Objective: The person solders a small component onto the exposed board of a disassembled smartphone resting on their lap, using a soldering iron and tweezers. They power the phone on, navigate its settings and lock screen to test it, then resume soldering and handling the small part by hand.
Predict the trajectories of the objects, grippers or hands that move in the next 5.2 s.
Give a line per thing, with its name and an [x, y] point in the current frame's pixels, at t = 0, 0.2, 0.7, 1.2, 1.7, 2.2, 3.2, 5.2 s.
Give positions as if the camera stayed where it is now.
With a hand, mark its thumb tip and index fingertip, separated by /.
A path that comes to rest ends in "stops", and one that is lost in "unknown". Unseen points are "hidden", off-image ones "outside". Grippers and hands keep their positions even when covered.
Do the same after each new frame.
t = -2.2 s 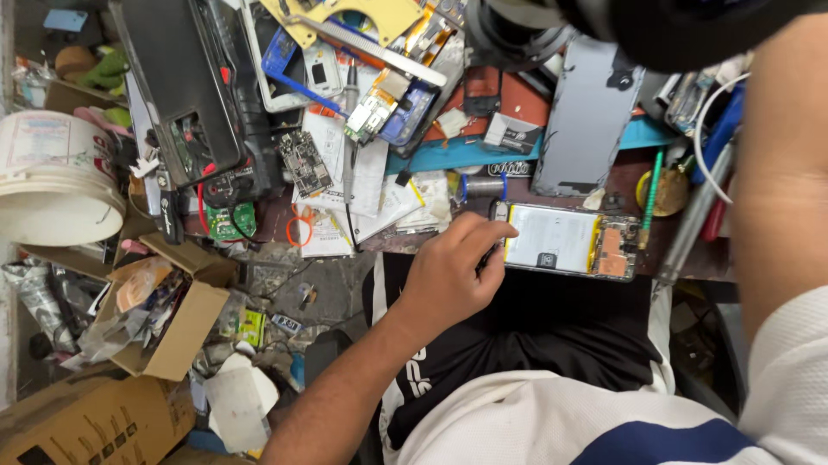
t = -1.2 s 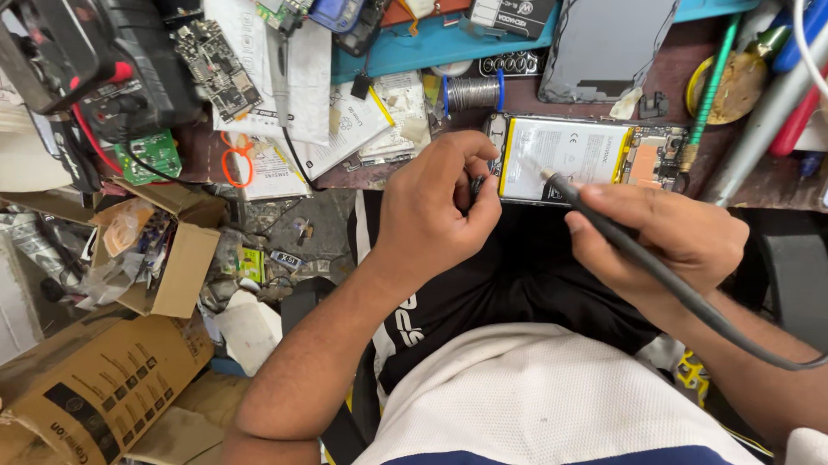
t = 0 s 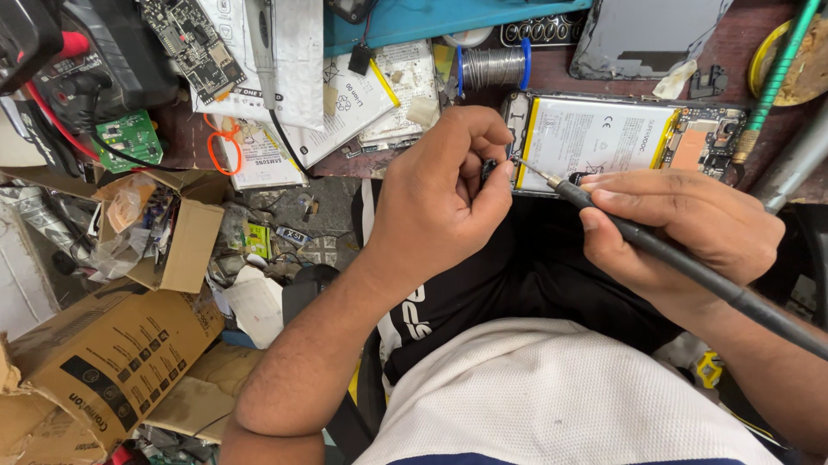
oblong black phone speaker module: [488, 171] [486, 170] [485, 170] [484, 162] [485, 162] [488, 160] [483, 158] [462, 153]
left hand: [504, 167]/[499, 135] [505, 167]/[499, 135] [500, 169]/[494, 135] [501, 163]/[489, 124] [501, 162]/[489, 125] [505, 161]/[494, 125] [501, 160]/[483, 126] [482, 156]/[468, 119]
right hand: [582, 205]/[604, 196] [582, 205]/[604, 196] [587, 205]/[605, 197] [580, 207]/[602, 199] [587, 208]/[608, 200] [584, 213]/[607, 203] [583, 213]/[606, 203] outside

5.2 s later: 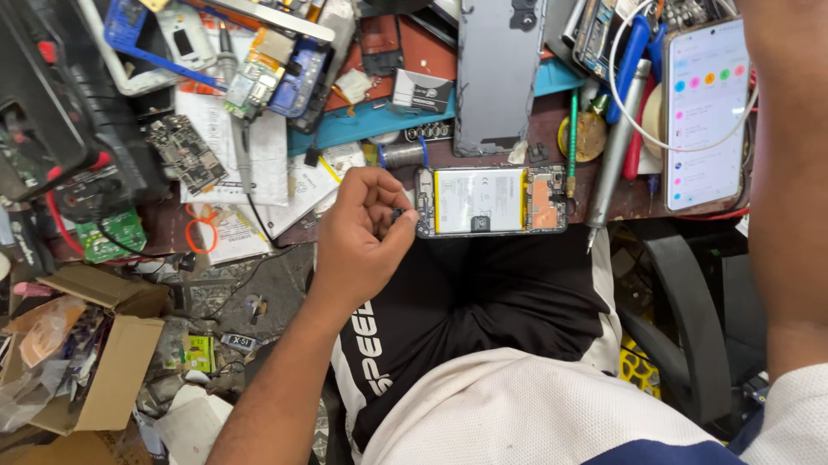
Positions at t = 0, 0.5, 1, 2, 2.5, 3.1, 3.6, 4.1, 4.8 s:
left hand: [411, 216]/[396, 191] [415, 215]/[399, 190] [423, 218]/[400, 186] [424, 221]/[415, 200] [417, 223]/[405, 197] [420, 222]/[407, 196] stops
right hand: [726, 2]/outside [731, 45]/[749, 32] [582, 201]/[586, 183] [491, 244]/[499, 225] [487, 243]/[498, 225] [486, 244]/[499, 230] stops

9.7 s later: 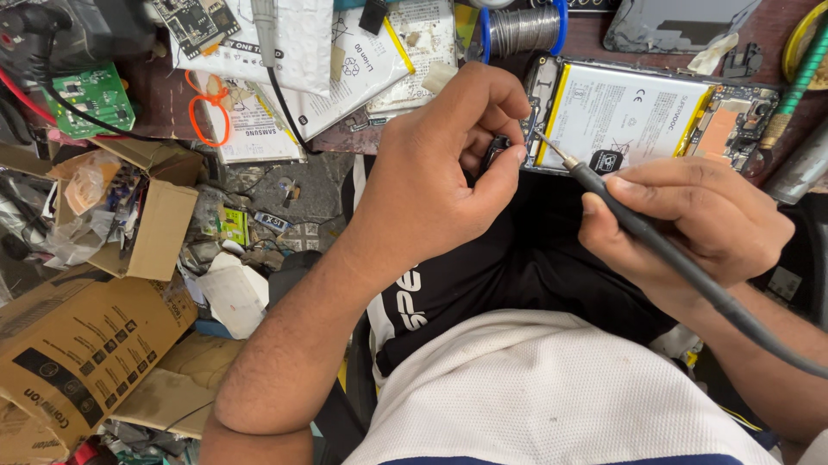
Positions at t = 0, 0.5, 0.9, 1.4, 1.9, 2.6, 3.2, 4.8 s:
black-handled soldering iron: [651, 239] [647, 241] [651, 237] [657, 233] [670, 230] [670, 228] [693, 230] hidden
oblong black phone speaker module: [497, 149] [496, 148] [496, 148] [495, 148] [496, 149] [497, 148] [494, 142] [475, 140]
left hand: [515, 148]/[512, 116] [515, 148]/[512, 115] [514, 148]/[511, 114] [513, 148]/[510, 119] [513, 148]/[512, 115] [517, 146]/[511, 119] [512, 148]/[507, 113] [493, 144]/[486, 118]
right hand: [589, 200]/[622, 185] [580, 197]/[619, 189] [585, 198]/[622, 186] [588, 194]/[626, 184] [604, 194]/[630, 174] [606, 193]/[632, 173] [631, 187]/[660, 170] unknown

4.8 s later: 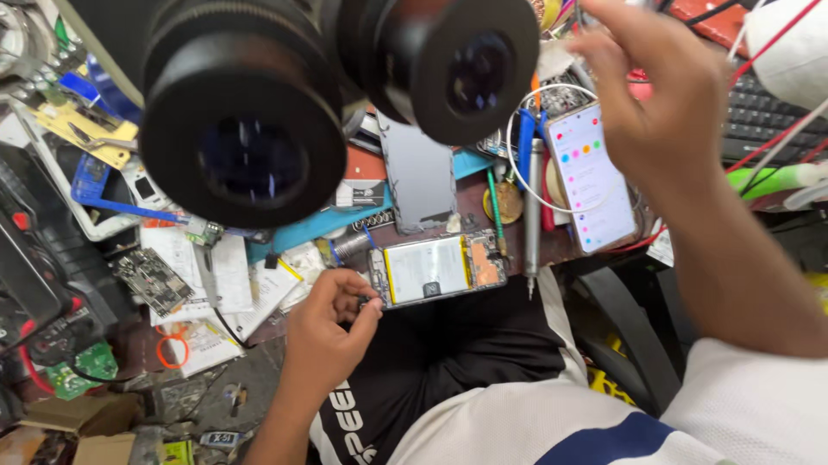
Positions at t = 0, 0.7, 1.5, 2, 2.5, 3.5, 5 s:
oblong black phone speaker module: [364, 302] [359, 294] [349, 299] [342, 298] [376, 321] [457, 375] [430, 266]
left hand: [376, 301]/[365, 287] [373, 295]/[362, 279] [364, 299]/[348, 281] [355, 299]/[339, 279] [385, 321]/[358, 312] [461, 366]/[442, 328] [375, 249]/[371, 248]

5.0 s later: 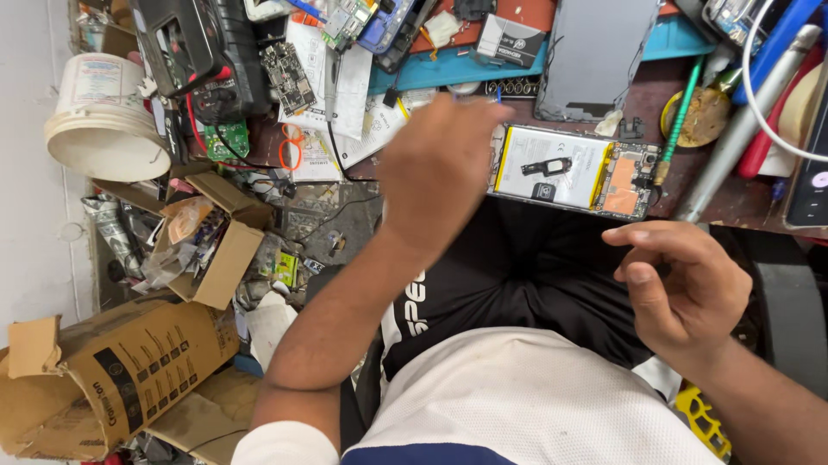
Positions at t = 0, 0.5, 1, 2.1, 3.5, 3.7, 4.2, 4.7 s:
black-handled soldering iron: hidden hidden hidden hidden outside outside [670, 317] [643, 360]
small black component with thin wires and tiny board: [391, 97] [396, 99] [565, 275] [573, 288] [500, 230] [504, 240] [515, 245] [509, 250]
left hand: [490, 122]/[486, 119] [404, 100]/[386, 101] [534, 290]/[528, 271] [559, 288]/[560, 279] [491, 226]/[499, 228] [495, 234]/[507, 231] [504, 248]/[501, 260] [504, 261]/[497, 271]
right hand: [636, 258]/[639, 236] [605, 265]/[613, 246] [593, 280]/[617, 213] [580, 296]/[583, 287] outside outside [658, 316]/[686, 309] [624, 359]/[646, 357]

